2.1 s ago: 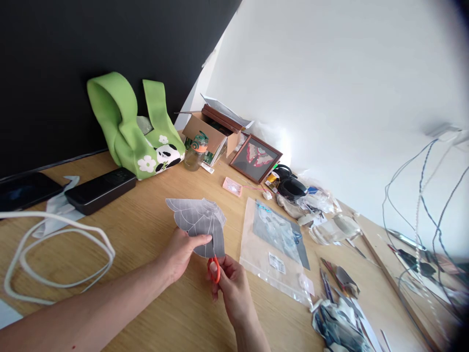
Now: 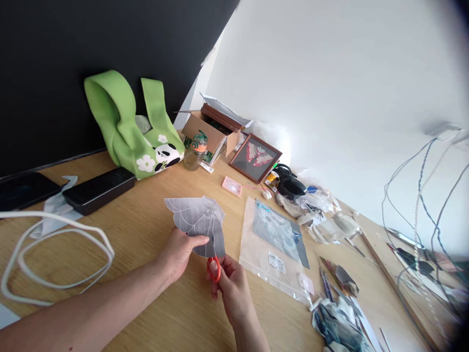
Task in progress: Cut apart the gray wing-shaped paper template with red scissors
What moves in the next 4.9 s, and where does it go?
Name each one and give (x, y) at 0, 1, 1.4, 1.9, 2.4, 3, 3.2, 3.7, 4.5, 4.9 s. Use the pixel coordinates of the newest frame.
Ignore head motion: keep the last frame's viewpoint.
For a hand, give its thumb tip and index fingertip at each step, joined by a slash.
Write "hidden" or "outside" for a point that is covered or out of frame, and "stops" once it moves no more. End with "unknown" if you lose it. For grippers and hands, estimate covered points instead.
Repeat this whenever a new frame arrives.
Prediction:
left hand: (213, 236)/(209, 227) (214, 237)/(210, 226) (214, 239)/(211, 229) (214, 239)/(212, 230) (210, 223)/(206, 222) (214, 230)/(209, 225) (213, 231)/(208, 227) (215, 234)/(209, 226) stops

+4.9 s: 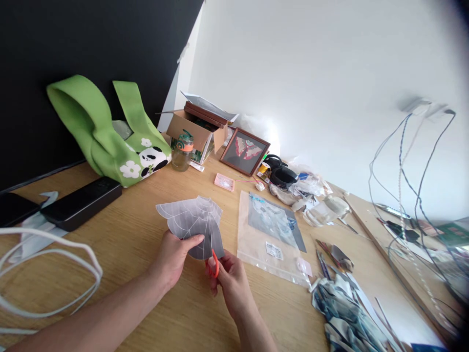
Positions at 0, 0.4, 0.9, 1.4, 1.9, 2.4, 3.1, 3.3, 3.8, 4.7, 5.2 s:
gray wing-shaped paper template: (194, 222) (194, 221) (196, 223) (197, 223) (197, 223) (198, 223) (202, 225) (200, 227) (199, 252) (190, 261) (190, 256)
red-handled scissors: (214, 258) (214, 258) (215, 258) (215, 259) (216, 259) (216, 259) (222, 262) (224, 263) (237, 281) (225, 284) (225, 285)
left hand: (208, 233)/(203, 226) (208, 233)/(203, 224) (209, 234)/(204, 224) (209, 235)/(204, 223) (209, 234)/(204, 223) (209, 236)/(204, 229) (190, 212)/(199, 211) (159, 200)/(188, 200) (188, 209)/(197, 227) (197, 247)/(198, 245) (196, 247)/(199, 246)
right hand: (209, 256)/(209, 269) (208, 255)/(210, 268) (209, 255)/(210, 268) (210, 256)/(211, 267) (209, 255)/(211, 268) (210, 255)/(210, 266) (215, 254)/(216, 267) (217, 257)/(217, 267) (224, 281)/(230, 281) (215, 289)/(223, 288) (215, 289)/(221, 290)

